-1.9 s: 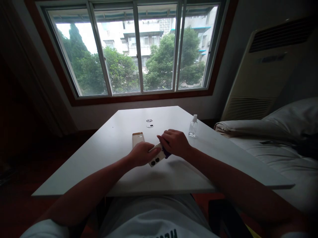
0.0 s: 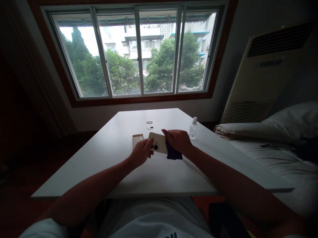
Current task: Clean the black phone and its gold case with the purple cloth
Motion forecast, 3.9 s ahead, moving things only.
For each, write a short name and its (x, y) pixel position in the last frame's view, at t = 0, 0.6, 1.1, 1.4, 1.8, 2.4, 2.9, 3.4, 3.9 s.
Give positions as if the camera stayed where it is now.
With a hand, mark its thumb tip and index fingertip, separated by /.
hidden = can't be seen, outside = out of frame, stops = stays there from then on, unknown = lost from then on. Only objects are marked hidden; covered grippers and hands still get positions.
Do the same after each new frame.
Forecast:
black phone with gold back: (161, 143) (154, 143) (153, 139) (157, 139) (160, 145) (154, 138) (157, 139) (164, 151) (166, 154)
purple cloth: (173, 151) (157, 140) (165, 154) (170, 142) (169, 147) (157, 133) (161, 135) (178, 136) (172, 142)
left hand: (153, 139)/(154, 148) (147, 135)/(147, 141) (146, 136)/(148, 139) (147, 137)/(149, 141) (153, 140)/(155, 147) (146, 135)/(148, 139) (146, 137)/(149, 141) (152, 141)/(154, 151) (153, 141)/(154, 151)
right hand: (163, 132)/(169, 140) (157, 149)/(153, 134) (157, 142)/(153, 133) (168, 128)/(165, 125) (161, 137)/(157, 128) (162, 143)/(158, 132) (166, 131)/(165, 131) (174, 123)/(177, 130) (166, 133)/(165, 129)

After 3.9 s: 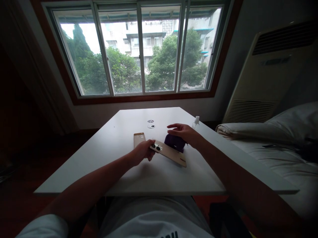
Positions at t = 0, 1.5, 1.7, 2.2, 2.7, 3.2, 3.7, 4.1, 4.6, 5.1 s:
black phone with gold back: (168, 153) (165, 128) (166, 131) (164, 134) (163, 138) (163, 135) (159, 135) stops
purple cloth: (175, 141) (163, 139) (165, 141) (162, 144) (165, 146) (164, 143) (162, 147) (158, 145) stops
left hand: (155, 140)/(157, 150) (150, 131)/(156, 141) (153, 138)/(154, 140) (157, 138)/(159, 141) (155, 136)/(160, 141) (155, 137)/(157, 139) (160, 142)/(164, 143) (157, 139)/(159, 139) (158, 141)/(158, 140) (157, 143)/(158, 140)
right hand: (169, 132)/(167, 128) (163, 136)/(163, 135) (165, 132)/(164, 132) (163, 134)/(161, 135) (161, 137)/(160, 139) (163, 134)/(161, 136) (160, 133)/(157, 137) (160, 140)/(157, 139) stops

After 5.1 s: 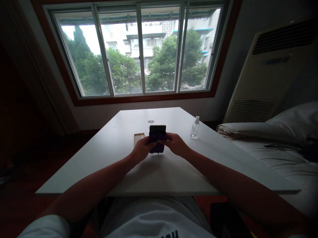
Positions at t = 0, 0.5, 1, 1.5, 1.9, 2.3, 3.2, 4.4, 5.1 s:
black phone with gold back: (158, 134) (157, 138) (157, 145) (157, 146) (156, 145) (156, 143) (156, 137) (158, 130) (159, 133)
purple cloth: (158, 143) (157, 139) (157, 137) (157, 138) (156, 138) (156, 141) (156, 153) (157, 147) (157, 146)
left hand: (157, 143)/(157, 141) (156, 141)/(156, 139) (156, 138)/(155, 134) (154, 135)/(154, 134) (155, 136)/(156, 135) (156, 138)/(155, 138) (156, 150)/(157, 148) (157, 144)/(156, 144) (155, 139)/(157, 142)
right hand: (159, 141)/(159, 139) (159, 139)/(159, 135) (160, 137)/(159, 132) (161, 135)/(159, 132) (160, 136)/(158, 133) (159, 139)/(158, 137) (158, 154)/(156, 148) (158, 146)/(159, 136) (161, 143)/(157, 137)

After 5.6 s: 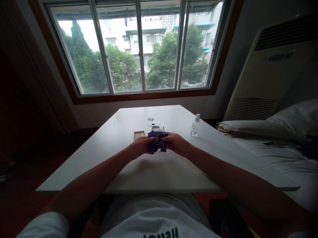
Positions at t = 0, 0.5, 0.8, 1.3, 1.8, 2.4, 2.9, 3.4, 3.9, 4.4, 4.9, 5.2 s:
left hand: (155, 138)/(157, 141) (159, 144)/(159, 141) (155, 136)/(156, 143) (152, 134)/(156, 140) (158, 142)/(159, 143) (150, 131)/(153, 145) (157, 140)/(159, 142) (156, 138)/(156, 144) (153, 134)/(154, 141) (155, 138)/(158, 141) (159, 143)/(158, 145) (156, 138)/(157, 143)
right hand: (162, 139)/(158, 135) (160, 140)/(159, 132) (158, 140)/(157, 131) (161, 136)/(162, 129) (158, 139)/(160, 129) (157, 140)/(159, 126) (161, 136)/(164, 130) (158, 138)/(161, 130) (161, 134)/(164, 129) (163, 134)/(163, 130) (160, 136)/(164, 127) (158, 140)/(162, 127)

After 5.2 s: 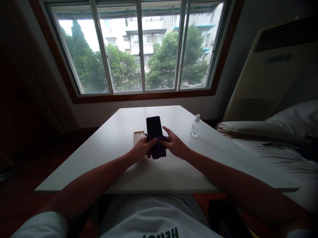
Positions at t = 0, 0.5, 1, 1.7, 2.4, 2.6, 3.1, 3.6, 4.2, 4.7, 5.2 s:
black phone with gold back: (155, 130) (155, 131) (157, 131) (155, 132) (158, 135) (160, 135) (160, 135) (159, 140) (164, 140) (161, 137) (157, 136)
purple cloth: (158, 148) (158, 144) (160, 142) (162, 146) (163, 147) (165, 146) (165, 142) (163, 148) (168, 137) (165, 143) (162, 144)
left hand: (157, 139)/(157, 144) (151, 132)/(153, 144) (153, 135)/(155, 139) (153, 133)/(153, 142) (159, 140)/(159, 144) (162, 144)/(161, 146) (159, 139)/(158, 146) (157, 142)/(157, 148) (162, 145)/(161, 151) (158, 141)/(158, 147) (155, 138)/(155, 143)
right hand: (159, 141)/(163, 127) (159, 136)/(165, 128) (163, 134)/(166, 128) (162, 135)/(164, 128) (159, 140)/(165, 131) (160, 138)/(167, 130) (163, 132)/(164, 129) (159, 144)/(159, 138) (165, 130)/(166, 129) (161, 139)/(161, 136) (160, 138)/(164, 135)

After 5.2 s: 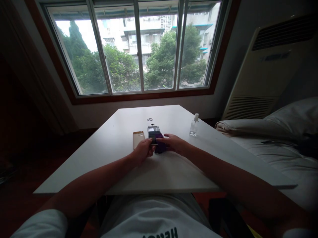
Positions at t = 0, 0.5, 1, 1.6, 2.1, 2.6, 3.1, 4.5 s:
black phone with gold back: (155, 136) (156, 135) (161, 140) (166, 147) (164, 145) (167, 147) (165, 143) (159, 136)
purple cloth: (160, 144) (160, 145) (164, 141) (168, 135) (167, 136) (168, 134) (171, 132) (162, 142)
left hand: (153, 138)/(154, 143) (154, 138)/(154, 144) (159, 144)/(159, 149) (165, 153)/(163, 157) (162, 148)/(160, 153) (166, 154)/(163, 157) (162, 147)/(161, 153) (157, 140)/(157, 145)
right hand: (158, 138)/(162, 135) (157, 139)/(159, 145) (159, 137)/(160, 141) (165, 128)/(163, 132) (165, 137)/(162, 135) (163, 130)/(164, 131) (168, 127)/(167, 130) (159, 141)/(157, 140)

